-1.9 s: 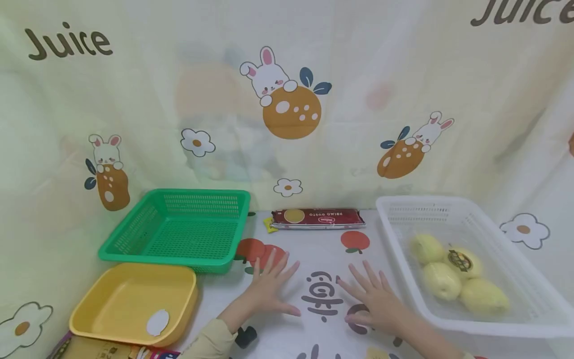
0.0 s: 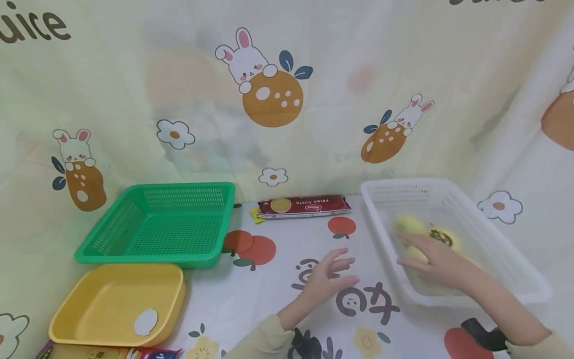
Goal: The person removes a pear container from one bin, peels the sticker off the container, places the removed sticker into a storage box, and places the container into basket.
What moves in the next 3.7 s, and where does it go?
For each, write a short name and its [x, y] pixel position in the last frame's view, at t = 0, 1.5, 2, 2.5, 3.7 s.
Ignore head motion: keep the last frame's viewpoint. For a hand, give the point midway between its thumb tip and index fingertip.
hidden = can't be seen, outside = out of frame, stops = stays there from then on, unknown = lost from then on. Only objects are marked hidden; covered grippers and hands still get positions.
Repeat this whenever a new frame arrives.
left hand: [359, 260] [410, 282] stops

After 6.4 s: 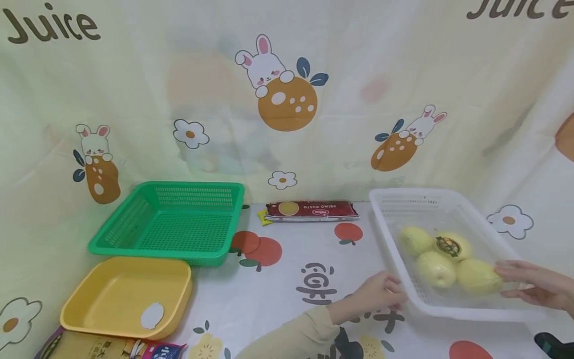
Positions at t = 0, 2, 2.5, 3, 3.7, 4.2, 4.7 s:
clear plastic container of pears: [448, 259] [418, 255] [398, 258] [386, 266] [352, 264] [329, 262] [314, 276]
black and gold sticker with white back: [448, 245] [425, 242] [401, 246] [388, 252] [355, 249] [331, 249] [316, 266]
left hand: [409, 287] [355, 224] [346, 230] [336, 244] [306, 246] [286, 253] [272, 273]
right hand: [503, 265] [475, 247] [448, 243] [440, 240] [413, 252] [385, 253] [373, 269]

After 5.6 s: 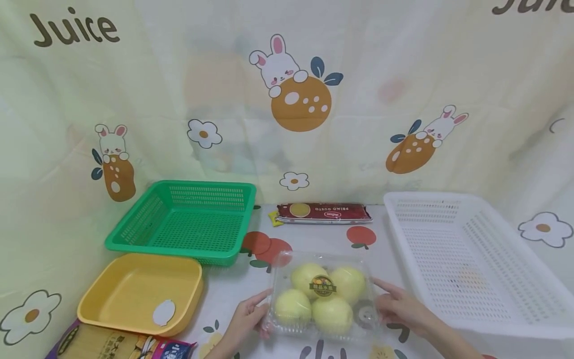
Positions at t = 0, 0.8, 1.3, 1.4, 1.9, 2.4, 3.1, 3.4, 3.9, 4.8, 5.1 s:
right hand: [380, 288] [378, 292] [379, 279] [372, 273] [329, 275] [319, 284] [318, 288] [319, 287] [319, 286] [323, 283] [325, 280]

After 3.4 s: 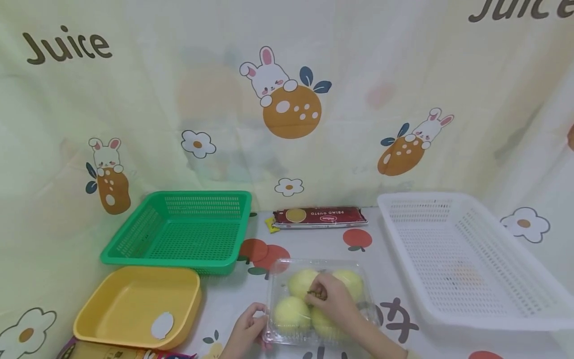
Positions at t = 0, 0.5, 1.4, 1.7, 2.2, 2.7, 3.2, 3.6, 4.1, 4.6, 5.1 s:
black and gold sticker with white back: [317, 293] [317, 293] [317, 287] [316, 285] [322, 283] [328, 287] [338, 283] [344, 284] [344, 295] [336, 290] [333, 287]
right hand: [317, 291] [317, 290] [322, 286] [323, 283] [329, 282] [339, 279] [355, 277] [362, 278] [360, 279] [357, 282] [352, 280]

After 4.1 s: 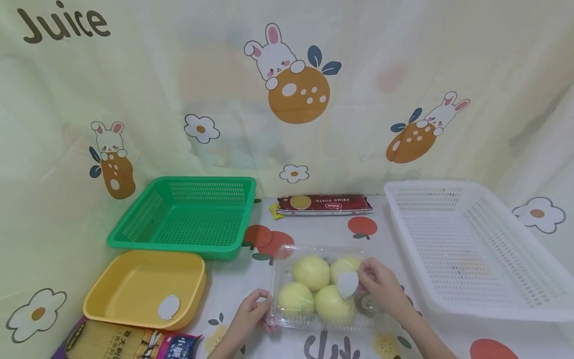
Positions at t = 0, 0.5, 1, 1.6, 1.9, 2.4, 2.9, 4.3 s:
black and gold sticker with white back: [348, 284] [341, 278] [338, 275] [317, 269] [301, 264] [285, 276] [255, 273] [182, 277]
left hand: [283, 294] [283, 294] [280, 293] [262, 287] [248, 282] [203, 279] [166, 295] [146, 311]
right hand: [365, 269] [362, 271] [356, 269] [336, 264] [321, 263] [303, 271] [275, 272] [206, 270]

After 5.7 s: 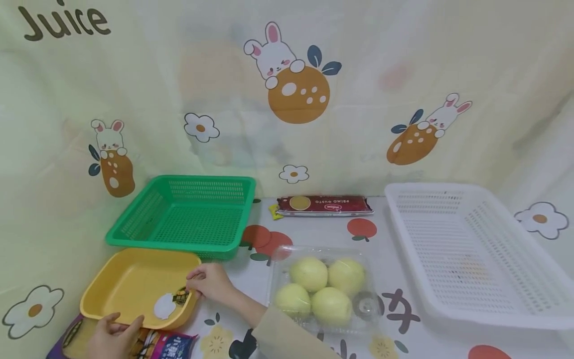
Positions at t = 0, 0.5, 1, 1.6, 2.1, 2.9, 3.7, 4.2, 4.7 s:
clear plastic container of pears: [320, 289] [320, 289] [320, 289] [320, 289] [320, 289] [320, 289] [320, 290] [321, 290] [315, 272]
left hand: [143, 312] [147, 298] [188, 277] [230, 267] [259, 274] [277, 284] [282, 294] [284, 293] [274, 274]
right hand: [200, 278] [208, 269] [230, 263] [293, 261] [329, 263] [384, 283] [380, 294] [384, 292] [377, 274]

